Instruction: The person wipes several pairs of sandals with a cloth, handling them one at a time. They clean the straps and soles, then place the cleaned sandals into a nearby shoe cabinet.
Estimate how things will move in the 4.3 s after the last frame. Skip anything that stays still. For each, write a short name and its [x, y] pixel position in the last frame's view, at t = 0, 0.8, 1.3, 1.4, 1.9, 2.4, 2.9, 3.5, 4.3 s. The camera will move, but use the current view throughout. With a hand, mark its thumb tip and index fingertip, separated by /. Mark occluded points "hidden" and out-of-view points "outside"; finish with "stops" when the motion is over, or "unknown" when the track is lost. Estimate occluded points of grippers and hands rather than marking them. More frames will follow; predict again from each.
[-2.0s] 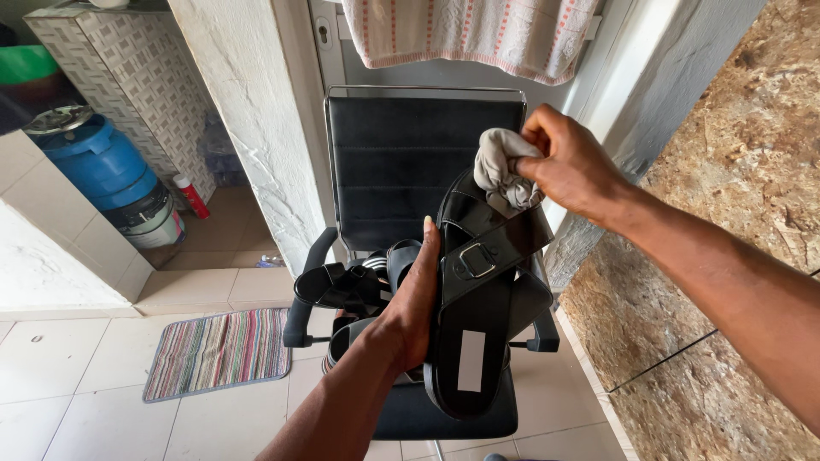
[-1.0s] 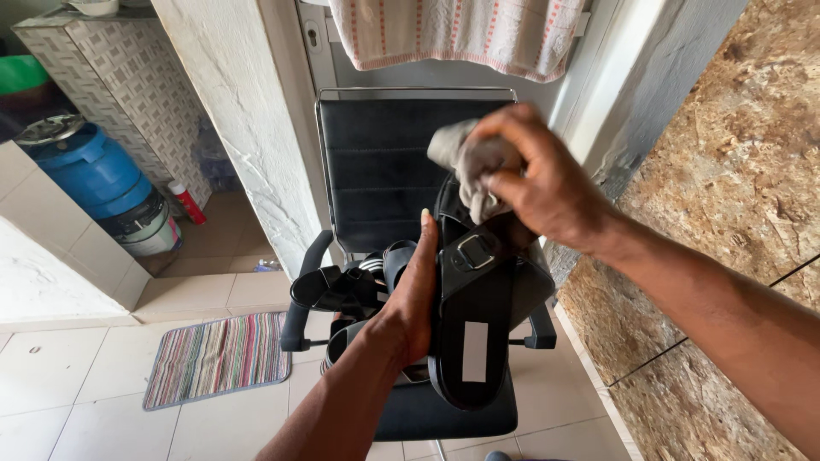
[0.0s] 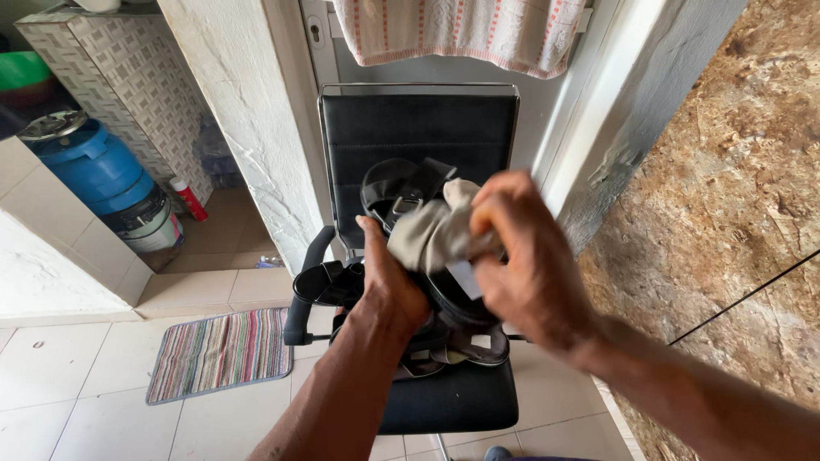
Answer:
black buckle sandal: [416, 220] [435, 260] [429, 248] [428, 244] [444, 263] [460, 271] [472, 276] [471, 272] [465, 281]
grey cleaning cloth: [438, 230] [482, 196] [478, 194] [466, 192] [435, 168] [467, 170] [487, 171] [490, 153] [482, 157]
left hand: [358, 219]/[436, 214] [368, 216]/[439, 213] [370, 215]/[434, 219] [370, 214]/[443, 221] [375, 218]/[442, 228] [404, 214]/[450, 233] [415, 215]/[472, 239] [414, 205]/[474, 232] [408, 212]/[478, 243]
right hand: [483, 253]/[478, 240] [459, 241]/[436, 200] [423, 257]/[429, 231] [418, 247]/[427, 239] [430, 243]/[435, 238] [461, 186]/[471, 178] [485, 175]/[488, 164] [531, 158]/[511, 149] [497, 148]/[489, 136]

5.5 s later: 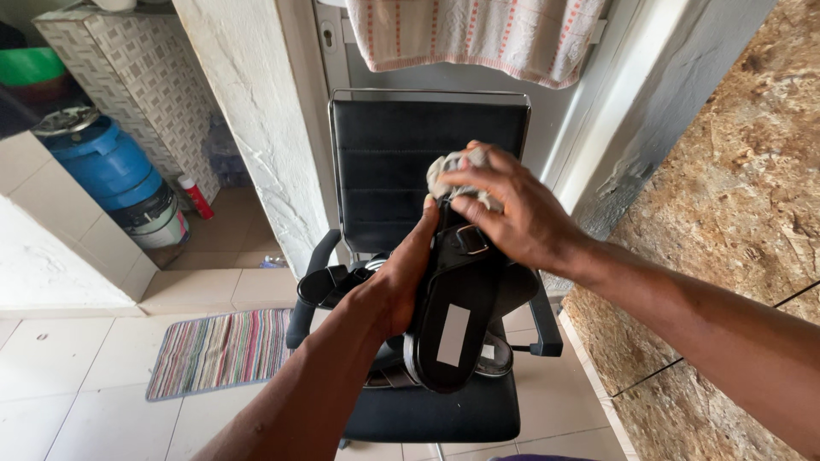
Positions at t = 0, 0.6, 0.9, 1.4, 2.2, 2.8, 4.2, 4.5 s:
black buckle sandal: [461, 282] [462, 275] [469, 271] [461, 258] [443, 241] [446, 251] [412, 206] [429, 228]
grey cleaning cloth: [454, 174] [453, 155] [513, 175] [502, 169] [448, 169] [416, 132] [471, 196] [486, 156]
left hand: [427, 203]/[481, 236] [423, 198]/[468, 224] [425, 210]/[469, 235] [401, 201]/[462, 219] [385, 200]/[453, 220] [406, 191]/[461, 214] [360, 189]/[420, 184] [375, 185]/[444, 193]
right hand: [460, 204]/[444, 182] [451, 193]/[435, 178] [507, 168]/[491, 159] [509, 189]/[502, 142] [435, 198]/[455, 140] [432, 149]/[404, 112] [457, 204]/[458, 222] [490, 161]/[477, 179]

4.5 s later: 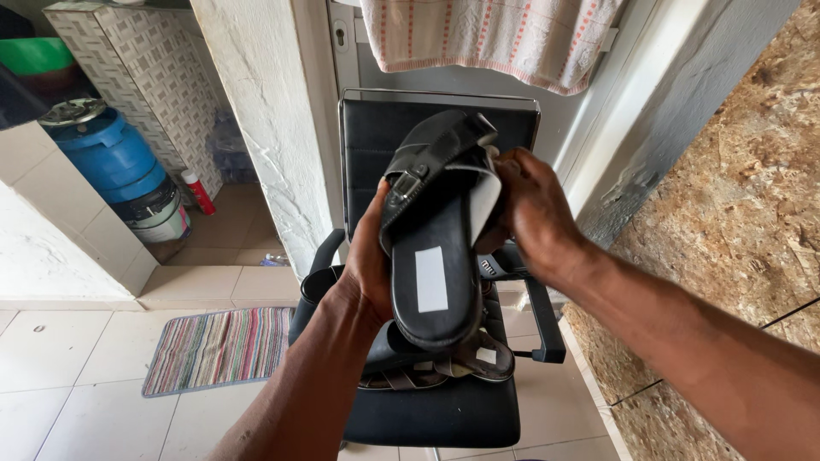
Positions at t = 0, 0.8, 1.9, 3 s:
black buckle sandal: [436, 230] [423, 229] [442, 243] [471, 271]
grey cleaning cloth: [495, 160] [487, 246] [506, 172] [491, 137]
left hand: [383, 187]/[451, 196] [370, 209]/[429, 199] [374, 200]/[439, 213] [426, 206]/[467, 227]
right hand: [498, 165]/[484, 182] [473, 217]/[461, 210] [501, 143]/[496, 152] [491, 140]/[479, 137]

